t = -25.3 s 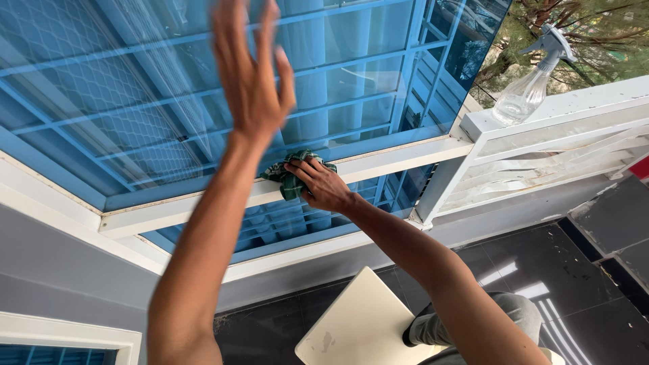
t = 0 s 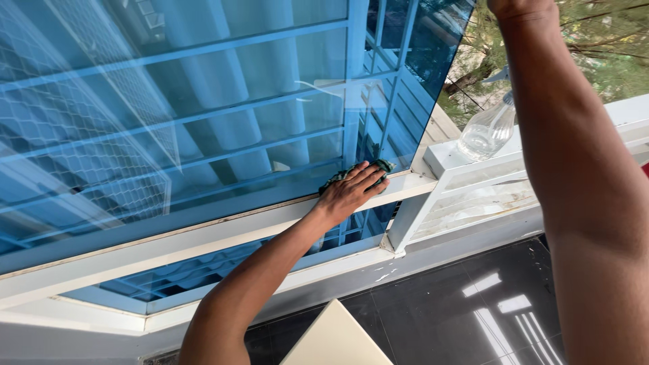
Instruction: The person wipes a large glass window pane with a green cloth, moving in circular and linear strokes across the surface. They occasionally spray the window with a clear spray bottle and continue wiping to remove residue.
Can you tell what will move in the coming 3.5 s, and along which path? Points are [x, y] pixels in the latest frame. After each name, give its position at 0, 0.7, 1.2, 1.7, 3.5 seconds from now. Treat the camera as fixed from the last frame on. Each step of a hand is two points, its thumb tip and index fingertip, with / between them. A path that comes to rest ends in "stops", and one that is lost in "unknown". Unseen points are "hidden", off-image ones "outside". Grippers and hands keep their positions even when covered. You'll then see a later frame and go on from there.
green checked cloth: [355, 176] [392, 174] [308, 200] [227, 224] [385, 179]
left hand: [361, 189]/[387, 180] [402, 188]/[419, 180] [311, 212]/[335, 206] [233, 238]/[260, 223] [399, 191]/[411, 185]

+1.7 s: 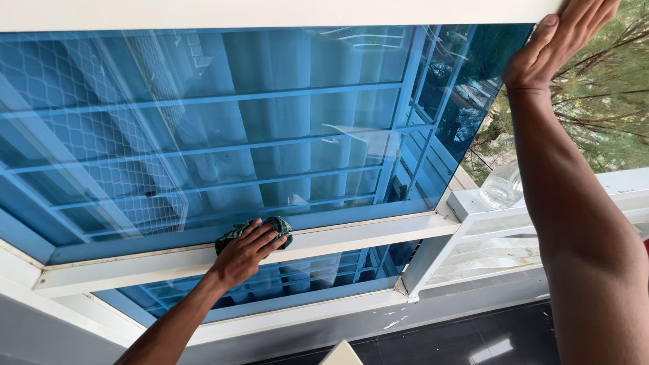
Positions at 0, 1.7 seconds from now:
green checked cloth: [255, 235] [405, 209]
left hand: [257, 249]/[285, 238] [418, 222]/[430, 217]
right hand: [549, 27]/outside [526, 14]/outside

